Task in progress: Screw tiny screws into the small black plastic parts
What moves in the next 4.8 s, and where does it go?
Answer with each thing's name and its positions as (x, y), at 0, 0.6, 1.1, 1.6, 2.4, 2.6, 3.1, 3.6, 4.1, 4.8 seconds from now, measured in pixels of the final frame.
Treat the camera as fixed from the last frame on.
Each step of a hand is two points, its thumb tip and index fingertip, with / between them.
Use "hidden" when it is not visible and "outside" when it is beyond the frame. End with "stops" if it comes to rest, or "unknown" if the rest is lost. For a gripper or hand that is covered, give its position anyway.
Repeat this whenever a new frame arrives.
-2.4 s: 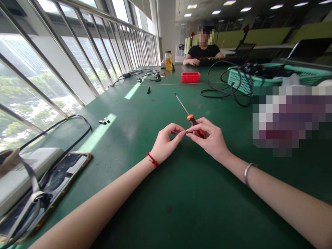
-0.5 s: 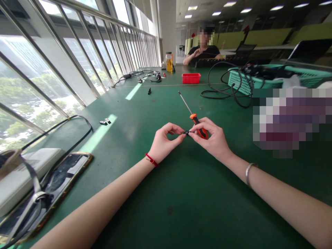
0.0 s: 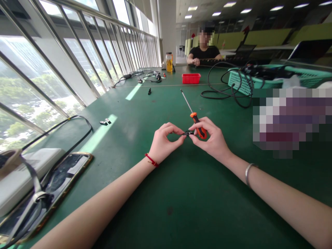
orange and black screwdriver: (194, 116) (190, 120) (208, 116) (197, 119) (198, 120) (195, 121) (194, 121) (198, 118) stops
small black plastic part: (189, 133) (188, 135) (189, 134) (188, 133) (186, 136) (186, 135) (186, 138) (164, 126) (120, 130) (120, 130)
left hand: (185, 137)/(183, 137) (184, 138)/(184, 136) (182, 136)/(182, 136) (178, 133)/(178, 133) (183, 136)/(183, 135) (182, 136)/(182, 135) (184, 142)/(184, 141) (164, 131)/(163, 130) (120, 132)/(118, 133) (117, 132)/(115, 131)
right hand: (191, 136)/(190, 132) (190, 137)/(188, 136) (202, 125)/(204, 122) (196, 136)/(196, 128) (194, 134)/(195, 123) (191, 138)/(192, 127) (191, 139)/(193, 129) (194, 131)/(195, 126) stops

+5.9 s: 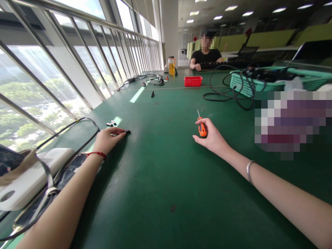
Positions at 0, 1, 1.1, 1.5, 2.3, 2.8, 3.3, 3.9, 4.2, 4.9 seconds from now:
orange and black screwdriver: (201, 122) (215, 112) (216, 115) (213, 118) (212, 106) (199, 110) (200, 111) stops
small black plastic part: (127, 132) (189, 133) stops
left hand: (126, 135)/(125, 134) (188, 135)/(191, 133) stops
right hand: (194, 137)/(197, 125) (218, 109)/(219, 110) (218, 107)/(221, 110) (213, 108)/(218, 113) (211, 89)/(215, 97) (196, 97)/(200, 100) (197, 97)/(201, 101) (196, 91)/(203, 103) (202, 100)/(201, 95) (194, 98)/(203, 103)

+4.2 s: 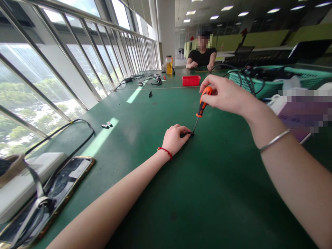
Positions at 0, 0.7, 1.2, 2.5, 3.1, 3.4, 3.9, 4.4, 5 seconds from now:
right hand: (202, 99)/(201, 95) (194, 97)/(203, 103) (197, 98)/(204, 101) (198, 100)/(199, 100) (199, 98)/(200, 100) (200, 100)/(199, 99) (201, 93)/(201, 101) (198, 94)/(205, 105) (200, 98)/(203, 99)

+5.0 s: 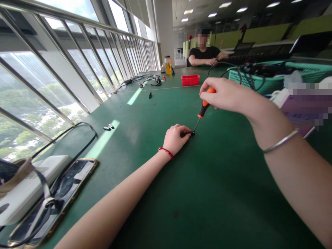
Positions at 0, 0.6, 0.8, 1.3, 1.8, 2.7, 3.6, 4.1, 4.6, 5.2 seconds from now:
right hand: (199, 97)/(202, 99) (198, 92)/(209, 103) (202, 99)/(205, 100) (200, 98)/(203, 100) (197, 94)/(208, 104) (200, 95)/(207, 105) (202, 97)/(209, 107) (202, 97)/(206, 103) (201, 100)/(203, 99) (197, 95)/(205, 104)

